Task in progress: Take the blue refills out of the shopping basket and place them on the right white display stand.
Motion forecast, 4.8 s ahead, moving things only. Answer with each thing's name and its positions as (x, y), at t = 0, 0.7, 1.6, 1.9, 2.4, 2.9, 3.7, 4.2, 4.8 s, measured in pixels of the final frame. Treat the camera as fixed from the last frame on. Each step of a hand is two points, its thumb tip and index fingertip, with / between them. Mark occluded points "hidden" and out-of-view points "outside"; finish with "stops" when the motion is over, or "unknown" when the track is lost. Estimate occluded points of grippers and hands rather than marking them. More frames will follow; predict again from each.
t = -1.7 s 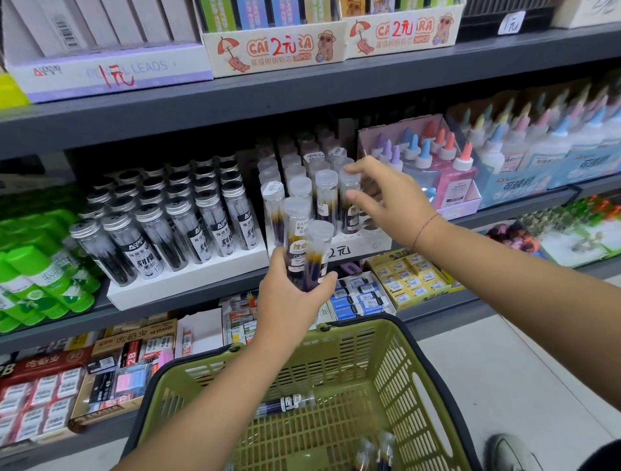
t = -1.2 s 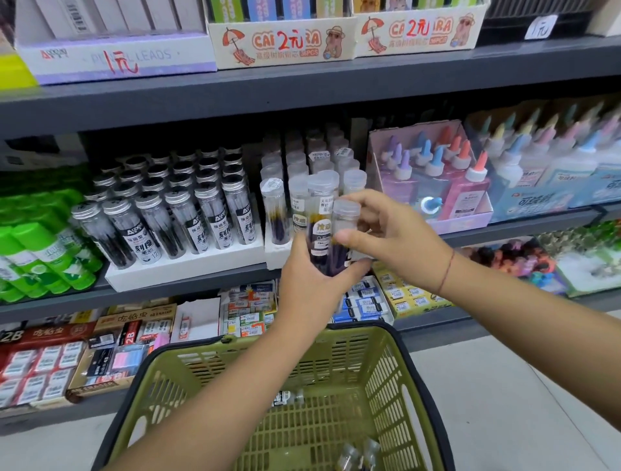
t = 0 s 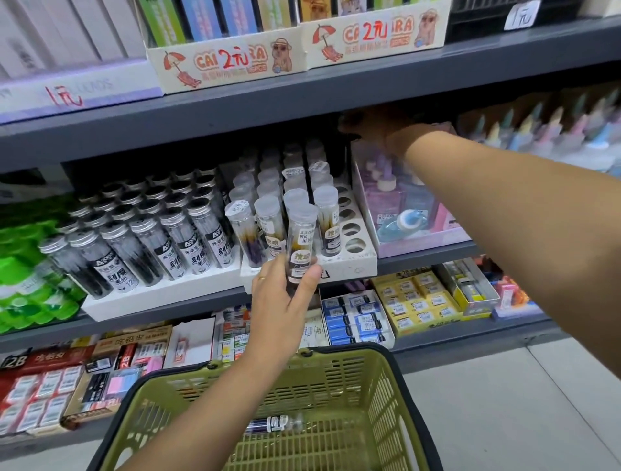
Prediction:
clear tube of blue refills: (301, 245) (300, 245) (326, 243) (345, 227) (345, 149) (335, 148) (337, 163) (315, 167) hidden
green plastic shopping basket: (272, 422) (272, 422) (272, 422) (272, 422) (272, 422) (272, 422) (272, 422) (272, 422) outside
left hand: (316, 261)/(313, 257) (315, 263)/(313, 260) (343, 267)/(327, 252) (344, 265)/(333, 263) (329, 285)/(320, 255) (327, 282)/(321, 256) (326, 283)/(320, 257) (266, 337)/(273, 304) (117, 434)/outside
right hand: (343, 119)/(344, 116) (332, 136)/(334, 113) (350, 218)/(340, 186) (354, 207)/(348, 185) (343, 130)/(352, 124) (333, 130)/(336, 115) (333, 143)/(335, 138) (340, 210)/(344, 206) outside

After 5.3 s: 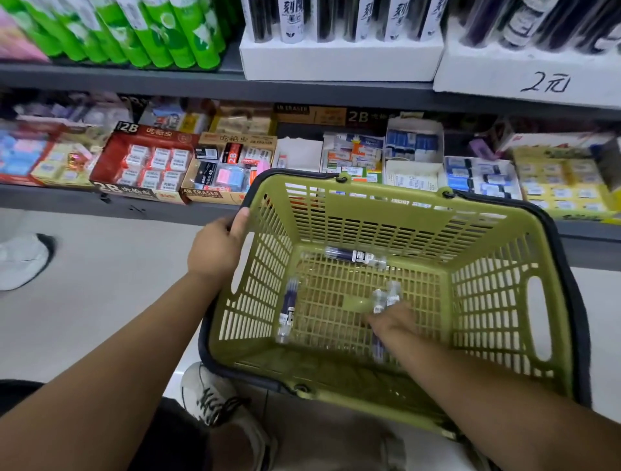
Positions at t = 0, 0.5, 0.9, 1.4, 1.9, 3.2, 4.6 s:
clear tube of blue refills: (378, 320) (295, 287) (302, 285) (313, 290) (329, 291) outside outside
clear tube of blue refills: (393, 303) (303, 311) (304, 298) (310, 306) (319, 299) outside outside
clear tube of blue refills: (287, 311) (287, 311) (287, 311) (311, 317) (335, 323) outside outside
green plastic shopping basket: (383, 301) (384, 300) (383, 301) (386, 304) (389, 300) (417, 261) (417, 261)
left hand: (244, 205)/(244, 233) (251, 203)/(252, 229) (252, 203)/(257, 227) (253, 202)/(256, 229) (253, 204)/(245, 230) outside outside/(600, 40)
right hand: (359, 312)/(391, 306) (288, 322)/(289, 287) (306, 313)/(301, 270) (317, 325)/(319, 282) (314, 321)/(321, 303) outside outside

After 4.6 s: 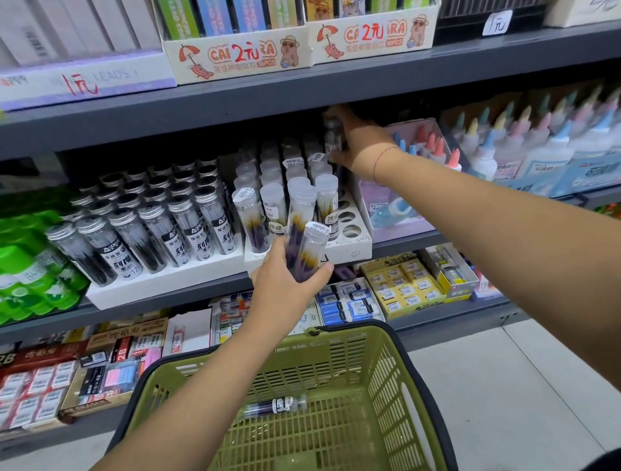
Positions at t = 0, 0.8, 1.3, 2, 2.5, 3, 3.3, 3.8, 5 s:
clear tube of blue refills: (334, 144) (336, 162) (335, 155) (335, 155) hidden hidden hidden hidden hidden
clear tube of blue refills: (299, 221) (298, 222) (283, 217) (356, 159) (343, 167) (341, 176) (339, 174) (333, 170) (333, 170)
clear tube of blue refills: (310, 253) (309, 254) (302, 241) (300, 238) (298, 234) (296, 232) (313, 221) (373, 176) (346, 193)
left hand: (335, 260)/(311, 246) (332, 264)/(312, 249) (335, 249)/(307, 239) (316, 256)/(305, 259) (310, 257)/(303, 258) (309, 253)/(303, 259) (330, 244)/(325, 252) (310, 271)/(298, 244) (309, 270)/(298, 245)
right hand: (332, 153)/(327, 111) (338, 151)/(329, 138) (328, 183)/(327, 181) (358, 134)/(363, 117) (337, 147)/(338, 125) (337, 158)/(337, 151) (326, 177)/(320, 165) (371, 149)/(381, 132) (345, 178)/(345, 161)

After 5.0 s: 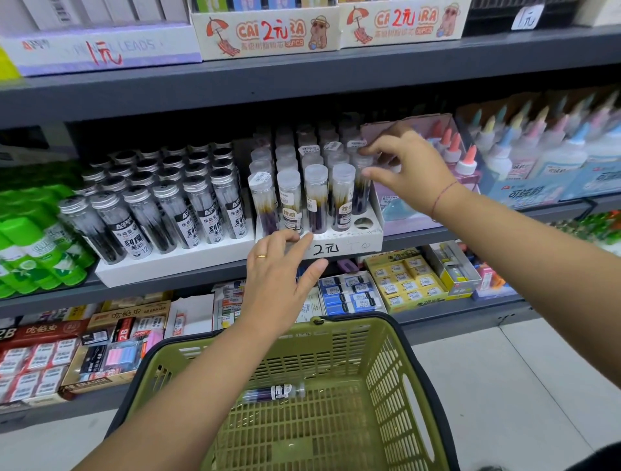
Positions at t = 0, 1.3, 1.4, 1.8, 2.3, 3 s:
clear tube of blue refills: (274, 392) (267, 403) (265, 403) (278, 351) (383, 183) (364, 194)
green plastic shopping basket: (289, 405) (284, 446) (282, 445) (280, 424) stops
left hand: (322, 257)/(309, 233) (136, 396)/(140, 400) (135, 395)/(141, 400) (184, 361)/(166, 341) (319, 273)/(299, 239) (316, 270)/(298, 240)
right hand: (361, 168)/(362, 151) (288, 408)/(294, 394) (286, 411)/(292, 399) (292, 338)/(290, 313) (387, 162)/(395, 138) (360, 180)/(370, 168)

